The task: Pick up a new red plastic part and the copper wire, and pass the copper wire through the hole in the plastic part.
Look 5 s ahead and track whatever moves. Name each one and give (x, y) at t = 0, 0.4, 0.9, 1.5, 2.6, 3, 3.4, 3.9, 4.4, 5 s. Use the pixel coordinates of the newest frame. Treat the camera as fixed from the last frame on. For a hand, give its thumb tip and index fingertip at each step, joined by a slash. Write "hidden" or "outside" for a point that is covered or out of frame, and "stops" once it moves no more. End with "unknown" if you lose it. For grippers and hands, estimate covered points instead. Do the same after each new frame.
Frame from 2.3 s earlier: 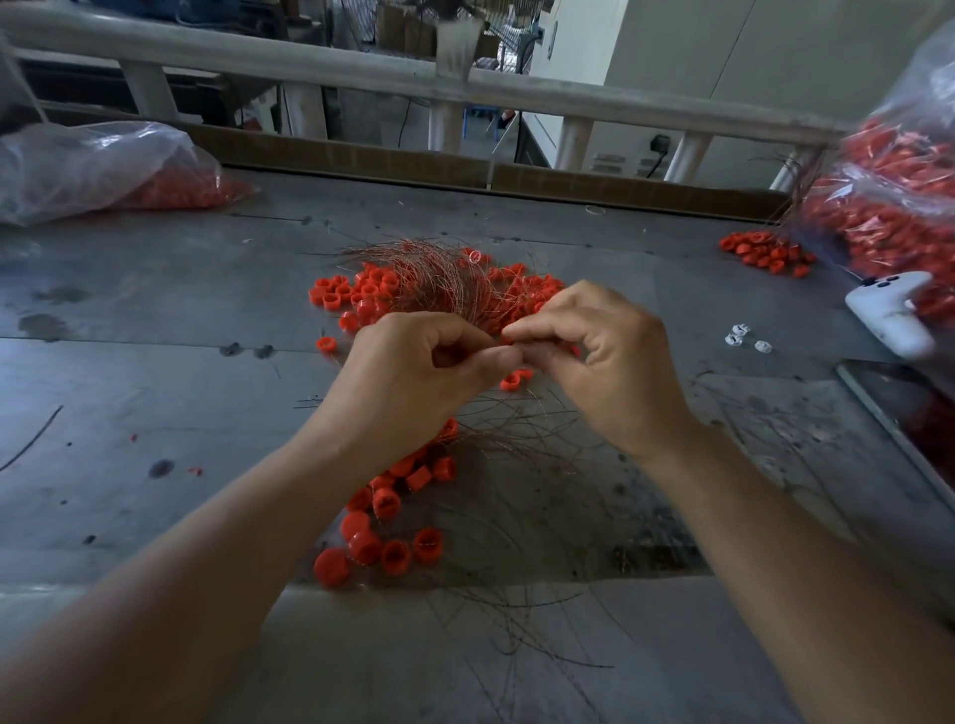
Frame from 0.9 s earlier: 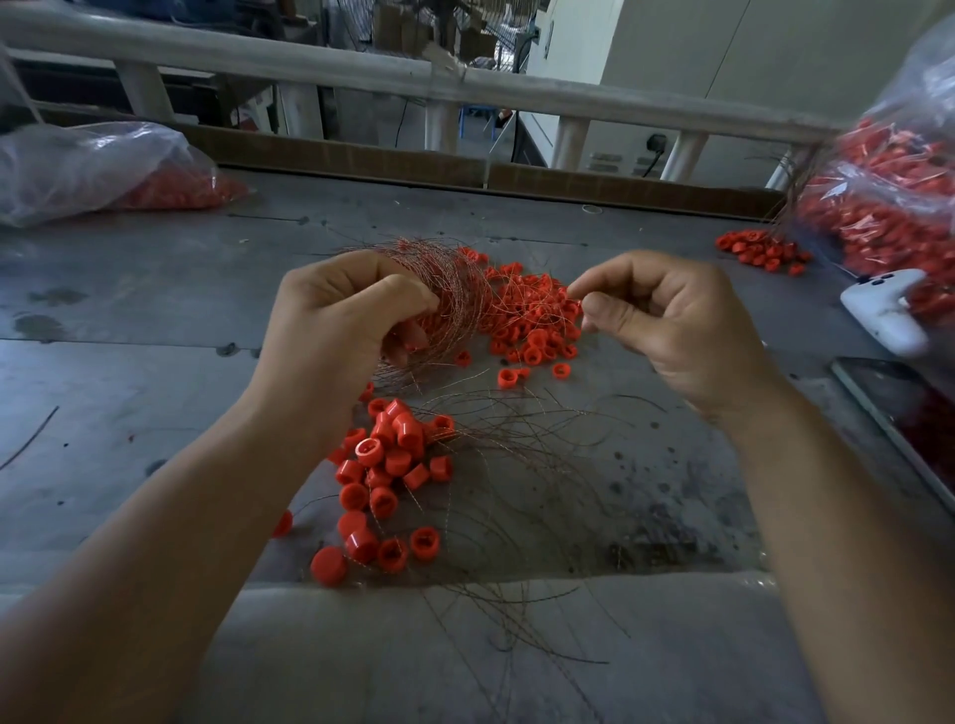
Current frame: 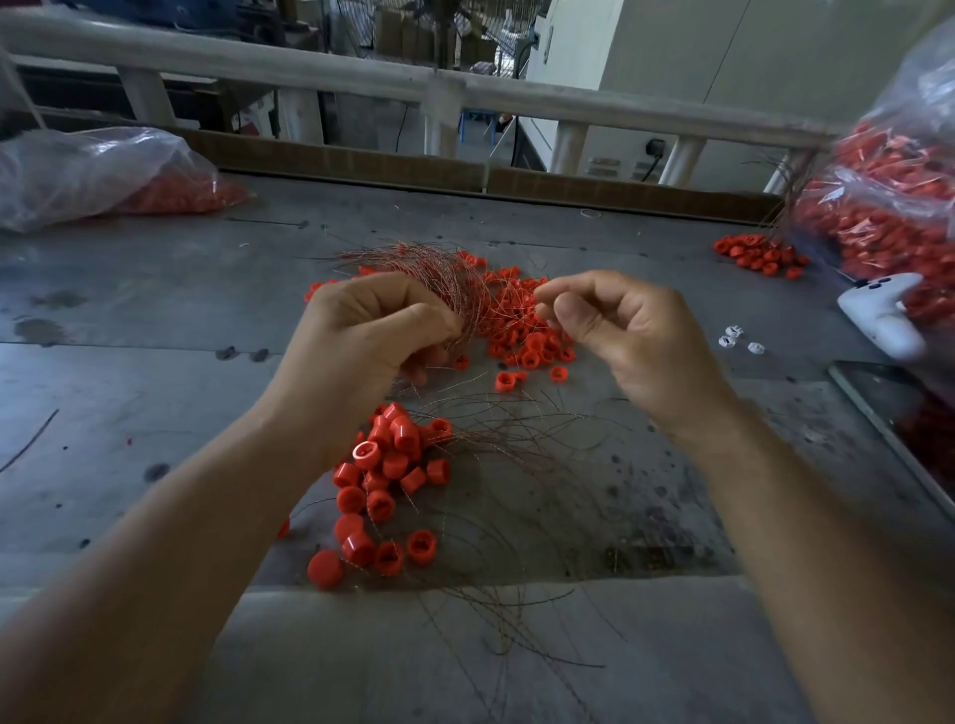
red plastic cap: hidden (467, 334) (476, 344) (475, 346) (506, 331) (499, 327) (502, 328) (501, 328) (505, 333) (491, 320)
thin copper wire: (500, 313) (516, 319) (519, 321) (499, 355) (527, 324) (525, 325) (531, 324) (534, 322) (536, 336) (541, 347)
left hand: (449, 319)/(463, 331) (499, 344)/(511, 320) (506, 373)/(490, 331) (511, 371)/(503, 335) (479, 356)/(523, 300) (474, 351)/(514, 302) (479, 364)/(518, 313) (474, 353)/(514, 308) (495, 359)/(529, 329) (475, 346)/(509, 314)
right hand: (544, 298)/(529, 293) (518, 316)/(524, 317) (522, 318)/(520, 303) (491, 355)/(493, 359) (519, 334)/(522, 342) (521, 333)/(516, 335) (520, 339)/(543, 316) (519, 335)/(546, 314) (518, 359)/(548, 324) (563, 345)/(559, 346)

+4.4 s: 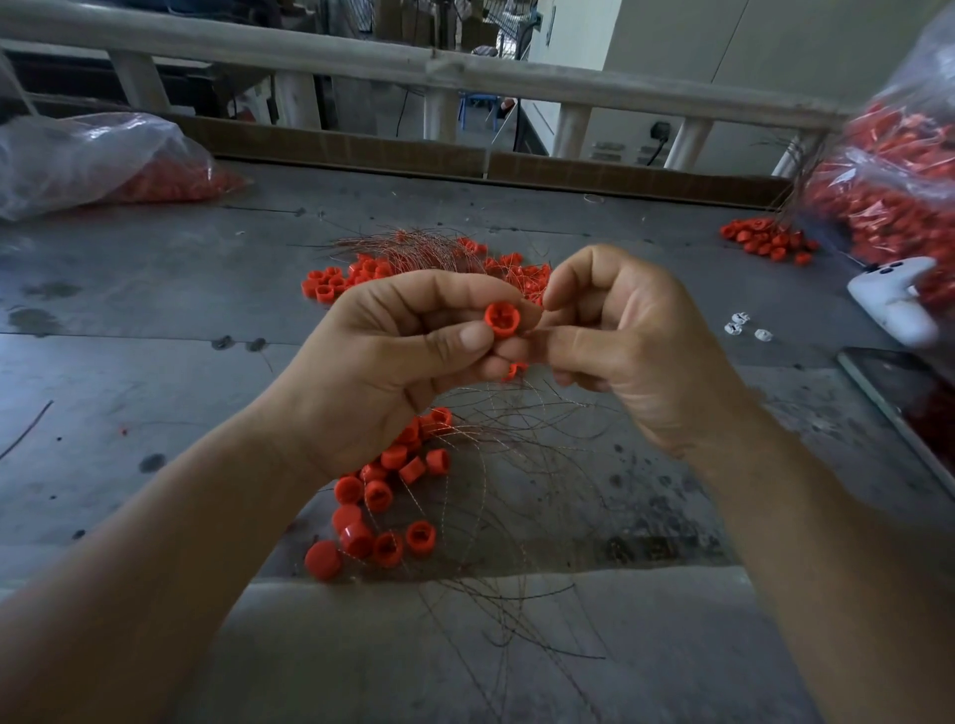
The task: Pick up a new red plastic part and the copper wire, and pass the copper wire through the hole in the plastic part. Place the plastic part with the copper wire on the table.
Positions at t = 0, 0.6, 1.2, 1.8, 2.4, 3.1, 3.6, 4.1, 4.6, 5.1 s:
red plastic cap: (501, 318) (487, 305) (499, 332) (488, 330) (481, 330) (488, 340) (491, 342) (494, 346) (505, 351) hidden
thin copper wire: (534, 321) (539, 333) (532, 368) (521, 380) (509, 386) (509, 393) (512, 397) (518, 407) (525, 421) (516, 423)
small red plastic insert: hidden hidden (560, 301) (521, 313) (494, 328) (493, 340) (494, 342) (497, 346) hidden hidden
left hand: (491, 345)/(526, 314) (471, 332)/(506, 298) (490, 358)/(523, 328) (480, 353)/(511, 320) (481, 353)/(496, 318) (490, 363)/(506, 326) (489, 364)/(518, 336) (484, 365)/(529, 328) (526, 378)/(524, 266) (530, 354)/(517, 266)
right hand: (517, 346)/(546, 308) (564, 333)/(559, 334) (555, 297)/(551, 293) (528, 325)/(508, 301) (486, 334)/(483, 291) (487, 347)/(484, 309) (488, 345)/(487, 319) (477, 355)/(472, 302) (476, 362)/(479, 355) (459, 363)/(472, 347)

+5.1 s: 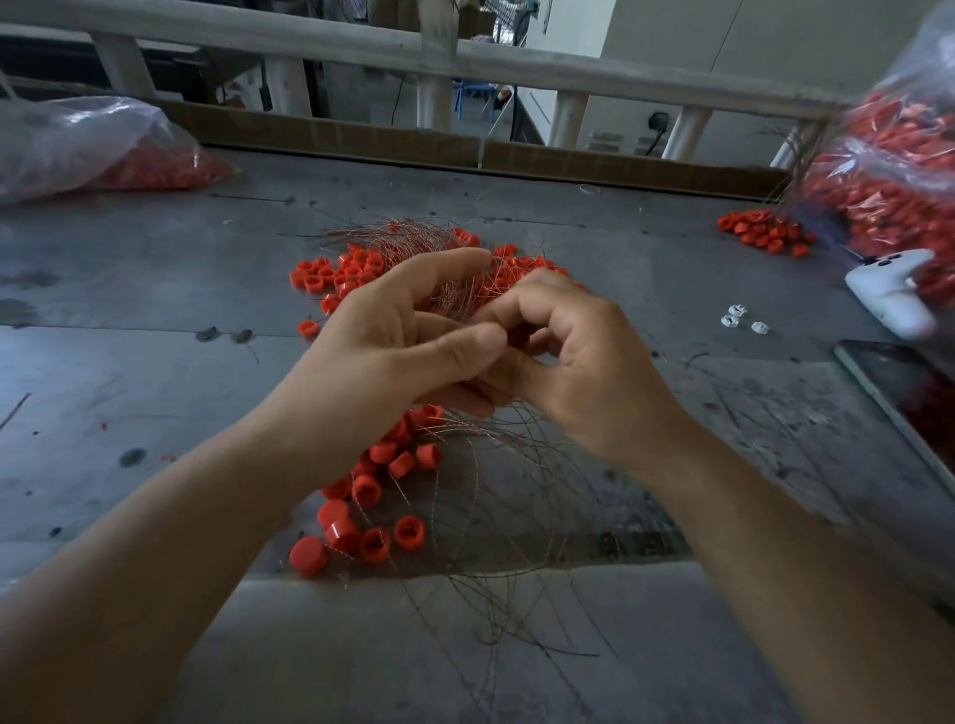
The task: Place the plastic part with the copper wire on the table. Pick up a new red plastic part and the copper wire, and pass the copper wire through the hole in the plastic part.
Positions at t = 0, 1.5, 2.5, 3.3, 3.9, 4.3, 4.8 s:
thin copper wire: (504, 415) (461, 381) hidden hidden hidden hidden hidden
red plastic cap: hidden hidden hidden (326, 264) (380, 290) (418, 309) hidden
thin copper wire: hidden hidden hidden (515, 293) (557, 256) (550, 285) (568, 271)
left hand: (518, 344)/(506, 253) (435, 384)/(420, 380) (318, 314)/(337, 269) (323, 266)/(322, 250) (418, 302)/(427, 282) (428, 326)/(443, 289) (492, 347)/(504, 345)
right hand: (446, 354)/(459, 337) (476, 396)/(491, 398) (518, 294)/(529, 311) (556, 293)/(553, 292) (573, 234)/(571, 194) (602, 228)/(602, 201) (616, 214)/(647, 175)

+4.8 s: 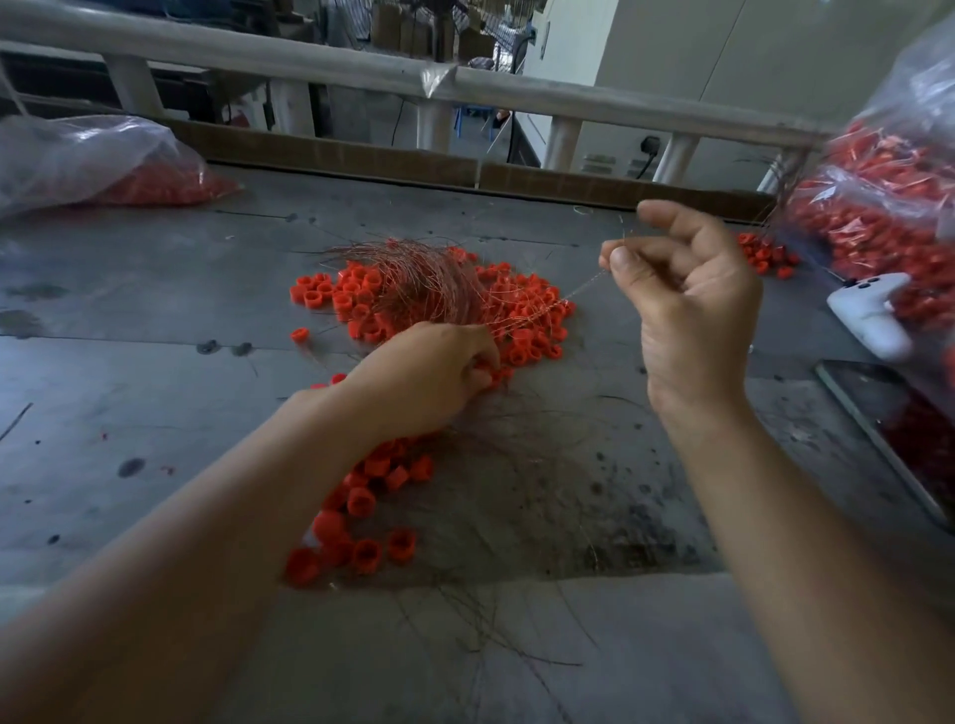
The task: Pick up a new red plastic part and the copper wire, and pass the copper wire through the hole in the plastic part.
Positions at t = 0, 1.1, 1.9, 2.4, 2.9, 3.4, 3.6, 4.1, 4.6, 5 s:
red plastic cap: hidden (496, 354) (499, 353) (502, 352) (486, 314) (493, 319) (493, 318) (501, 320) (506, 313) (499, 310)
thin copper wire: (567, 296) (596, 273) (545, 386) (530, 335) (541, 292) (524, 311) (522, 313) (530, 316) (529, 330) (550, 305)
left hand: (493, 366)/(505, 364) (522, 358)/(531, 339) (518, 370)/(537, 346) (524, 367)/(545, 339) (476, 342)/(504, 305) (480, 352)/(516, 310) (479, 358)/(521, 313) (480, 345)/(520, 302) (492, 337)/(529, 296) (479, 333)/(523, 300)
right hand: (613, 244)/(641, 209) (657, 233)/(681, 206) (578, 275)/(572, 227) (538, 317)/(526, 306) (557, 278)/(545, 275) (515, 313)/(523, 326) (514, 317)/(526, 331) (521, 316)/(531, 327) (504, 337)/(504, 344) (565, 290)/(561, 303)

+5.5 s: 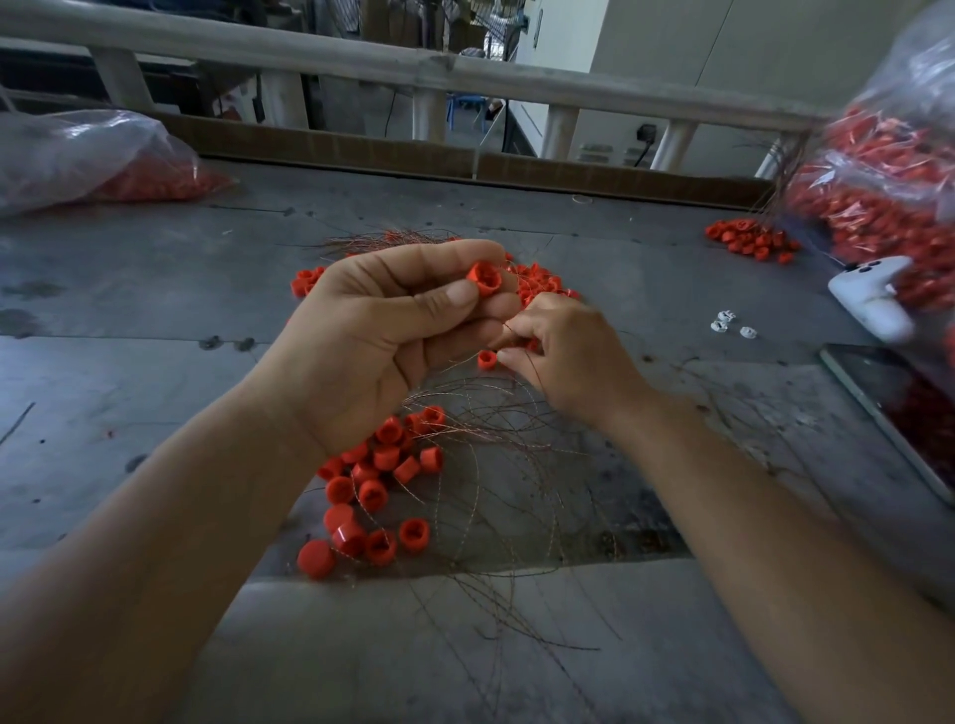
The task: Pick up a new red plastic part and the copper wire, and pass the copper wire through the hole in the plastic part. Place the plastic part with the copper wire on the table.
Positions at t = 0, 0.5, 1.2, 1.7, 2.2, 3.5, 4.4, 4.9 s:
red plastic cap: (483, 278) (482, 278) (485, 281) (488, 314) (484, 309) (485, 329) (494, 339) (502, 346)
thin copper wire: (519, 331) (517, 330) (527, 318) (544, 371) (514, 366) (509, 383) (514, 395) (517, 413)
small red plastic insert: (512, 354) (511, 348) (546, 307) (558, 268) (515, 291) (493, 328) (501, 337) hidden
left hand: (465, 304)/(510, 271) (463, 307)/(510, 269) (466, 308)/(514, 273) (476, 336)/(499, 306) (475, 329)/(500, 299) (482, 347)/(501, 314) (491, 357)/(514, 327) (541, 374)/(537, 276)
right hand: (493, 344)/(488, 335) (497, 355)/(494, 329) (534, 312)/(548, 290) (552, 280)/(546, 255) (519, 318)/(505, 279) (481, 345)/(481, 292) (486, 352)/(487, 316) (479, 356)/(482, 352)

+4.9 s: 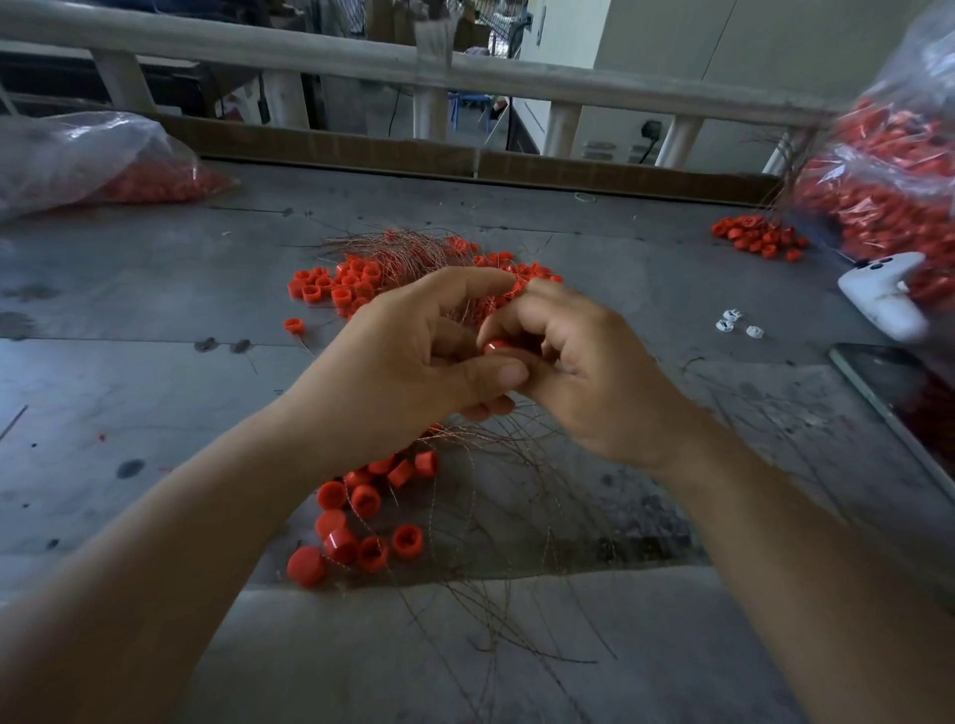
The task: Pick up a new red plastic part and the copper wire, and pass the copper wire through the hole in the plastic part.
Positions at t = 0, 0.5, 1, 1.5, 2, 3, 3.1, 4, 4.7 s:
red plastic cap: (497, 348) (455, 332) (411, 315) (378, 347) hidden hidden hidden hidden hidden
thin copper wire: (513, 418) (504, 422) (461, 352) (439, 366) hidden hidden hidden hidden hidden
red plastic cap: hidden hidden hidden hidden hidden (326, 289) (313, 280) (411, 291) (438, 312)
thin copper wire: hidden hidden hidden hidden hidden hidden hidden (512, 323) (550, 291)
left hand: (535, 377)/(533, 275) (523, 360)/(526, 260) (408, 302)/(453, 247) (379, 381)/(399, 346) (313, 297)/(330, 285) (341, 305)/(333, 297) (327, 289)/(317, 270) (433, 306)/(428, 275) (466, 326)/(463, 296)
right hand: (474, 358)/(477, 354) (457, 364)/(470, 349) (482, 338)/(477, 338) (464, 393)/(475, 398) (461, 365)/(480, 376) (550, 254)/(553, 288) (555, 262)/(562, 290) (523, 321)/(519, 320) (589, 261)/(583, 267)

